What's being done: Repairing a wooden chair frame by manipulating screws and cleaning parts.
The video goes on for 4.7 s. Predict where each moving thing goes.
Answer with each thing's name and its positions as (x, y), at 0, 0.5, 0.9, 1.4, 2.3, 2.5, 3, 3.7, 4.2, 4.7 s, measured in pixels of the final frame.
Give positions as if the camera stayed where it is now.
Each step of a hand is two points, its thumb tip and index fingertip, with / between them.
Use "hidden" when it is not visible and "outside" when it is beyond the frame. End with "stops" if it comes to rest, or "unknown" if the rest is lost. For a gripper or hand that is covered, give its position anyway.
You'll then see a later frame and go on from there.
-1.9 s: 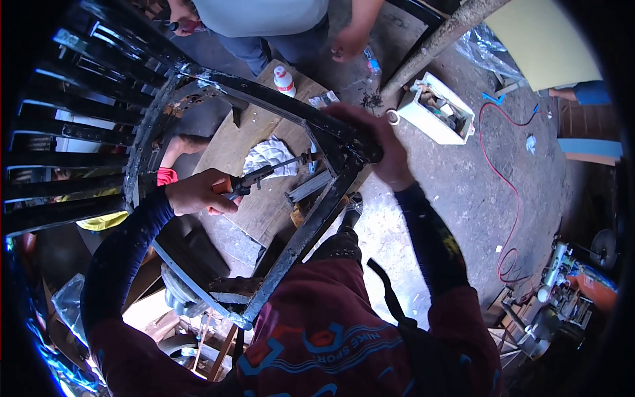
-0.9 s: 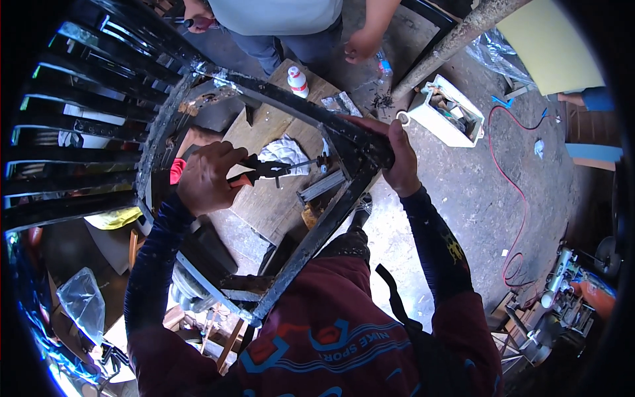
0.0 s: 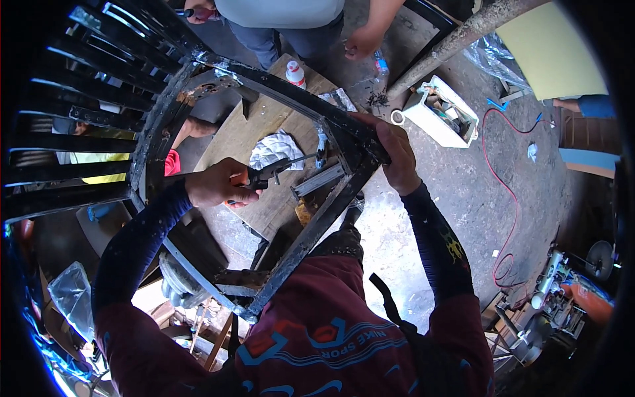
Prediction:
black wooden chair frame: (157, 121) (172, 101) (175, 101) (161, 111) (148, 126) (148, 126) (166, 120) (162, 121) stops
orange-handled pliers: (254, 178) (249, 174) (252, 177) (256, 169) (263, 152) (274, 144) hidden hidden hidden hidden
metal hex key: (299, 160) (299, 166) (300, 170) (301, 164) (276, 89) (444, 129) (379, 86) (352, 92) (359, 90) (362, 90)
left hand: (257, 201)/(253, 197) (249, 196)/(246, 187) (244, 186)/(250, 173) (239, 170)/(249, 149) (244, 160)/(244, 158) (270, 160)/(269, 152) (309, 168)/(315, 158) (322, 156)/(321, 157) (317, 156)/(320, 147) (303, 128)/(304, 126)
right hand: (390, 118)/(351, 113) (394, 138)/(344, 109) (394, 134)/(343, 109) (392, 132)/(344, 111) (324, 131)/(320, 123) (443, 157)/(437, 144) (402, 110)/(382, 120) (375, 105)/(361, 120) (380, 102)/(369, 118) (385, 105)/(374, 121)

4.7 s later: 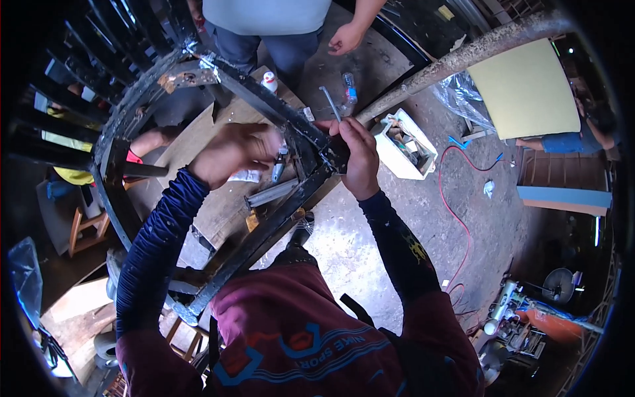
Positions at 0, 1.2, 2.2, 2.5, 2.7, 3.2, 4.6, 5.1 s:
black wooden chair frame: (139, 97) (138, 111) (136, 106) (136, 106) (137, 107) (140, 118) (143, 100) (132, 112)
metal hex key: (330, 103) (347, 98) (347, 89) (354, 82) hidden hidden hidden (280, 154)
left hand: (269, 129)/(269, 132) (149, 318)/(134, 269) (179, 280)/(170, 263) (172, 279)/(187, 259) (167, 275)/(192, 269) (160, 281)/(190, 274) (162, 276)/(191, 263) (294, 188)/(274, 149)
right hand: (350, 119)/(337, 134) (358, 119)/(344, 128) (362, 110)/(350, 119) (366, 101)/(353, 114) (346, 94)/(335, 91) (337, 94)/(338, 88) (338, 108)/(332, 104) (333, 139)/(320, 127)

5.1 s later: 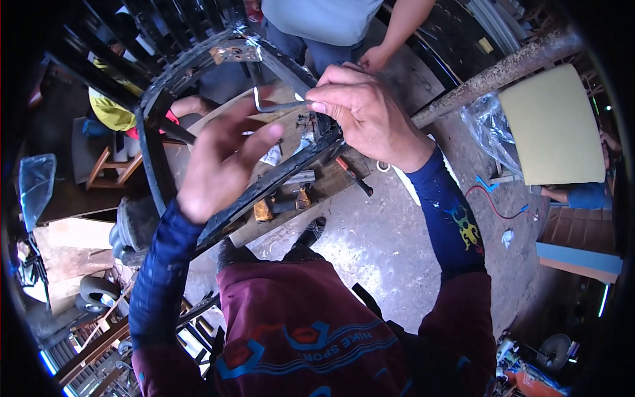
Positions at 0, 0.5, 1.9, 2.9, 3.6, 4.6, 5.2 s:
black wooden chair frame: (184, 65) (184, 65) (211, 53) (217, 55) (216, 61) (210, 57) (209, 59)
metal hex key: (278, 105) (278, 77) hidden (311, 126) (313, 123) stops
left hand: (278, 126)/(274, 101) (262, 112)/(268, 116) (358, 104)/(362, 94) (338, 137)/(389, 134) stops
right hand: (323, 101)/(315, 92) (289, 72)/(282, 58) (302, 120)/(299, 115) (312, 118)/(305, 109) (309, 123)/(303, 121) (308, 124)/(315, 112) (314, 126)/(316, 113)

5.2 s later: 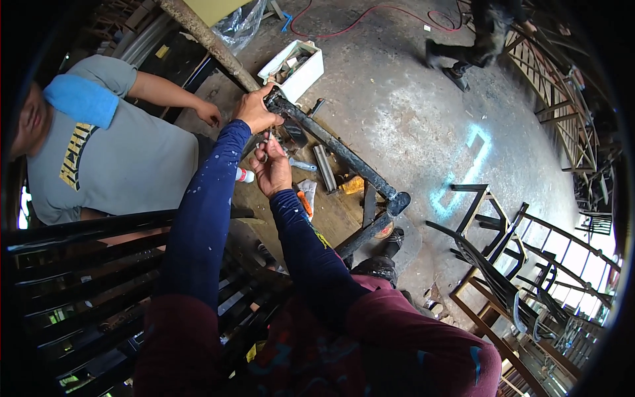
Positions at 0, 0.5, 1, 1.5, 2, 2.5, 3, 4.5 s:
metal hex key: (269, 137) (269, 141) (266, 145) (269, 143) (270, 136) (267, 139) (268, 141) (261, 153)
right hand: (274, 136)/(263, 137) (279, 145)/(267, 138) (275, 142)/(251, 149) (286, 145)/(266, 163) (277, 141)/(266, 137) (271, 140)/(251, 161) (274, 146)/(265, 155) (265, 152)/(253, 153)

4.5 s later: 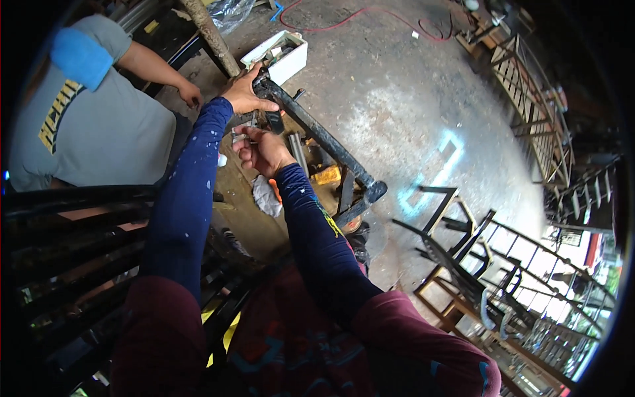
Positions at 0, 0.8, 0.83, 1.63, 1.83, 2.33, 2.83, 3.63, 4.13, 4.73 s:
metal hex key: (246, 131) (258, 130) (262, 124) (266, 134) (266, 134) (260, 129) (264, 124) (263, 125) (263, 128) (265, 123)
left hand: (272, 101)/(259, 63) (263, 156)/(253, 144) (265, 153)/(254, 139) (258, 147)/(271, 147) (258, 143)/(271, 141) (257, 139)/(245, 128) (261, 135)/(269, 132) (261, 133)/(265, 136) (271, 145)/(272, 130) (255, 133)/(259, 129)
right hand: (251, 129)/(238, 130) (269, 60)/(268, 62) (267, 62)/(265, 64) (266, 75)/(261, 80) (267, 75)/(262, 79) (267, 74)/(261, 77) (267, 73)/(260, 77) (269, 69)/(263, 77) (268, 73)/(261, 78) (272, 68)/(262, 77)

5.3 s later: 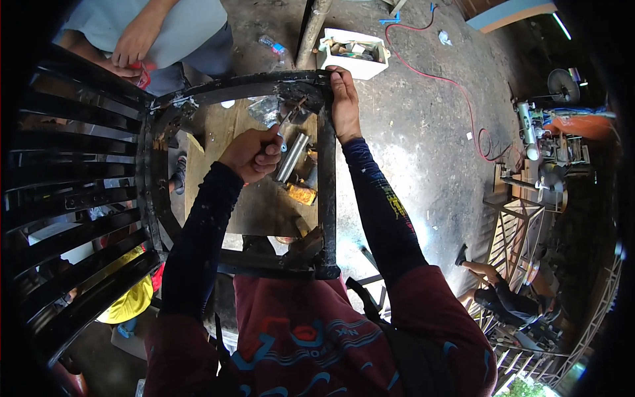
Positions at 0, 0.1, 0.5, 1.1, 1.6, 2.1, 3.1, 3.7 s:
left hand: (276, 127)/(277, 142) (273, 126)/(277, 142) (267, 135)/(275, 125) (262, 133)/(272, 143) (267, 138)/(272, 139) (261, 134)/(275, 139) (278, 134)/(280, 139) (260, 122)/(277, 116)

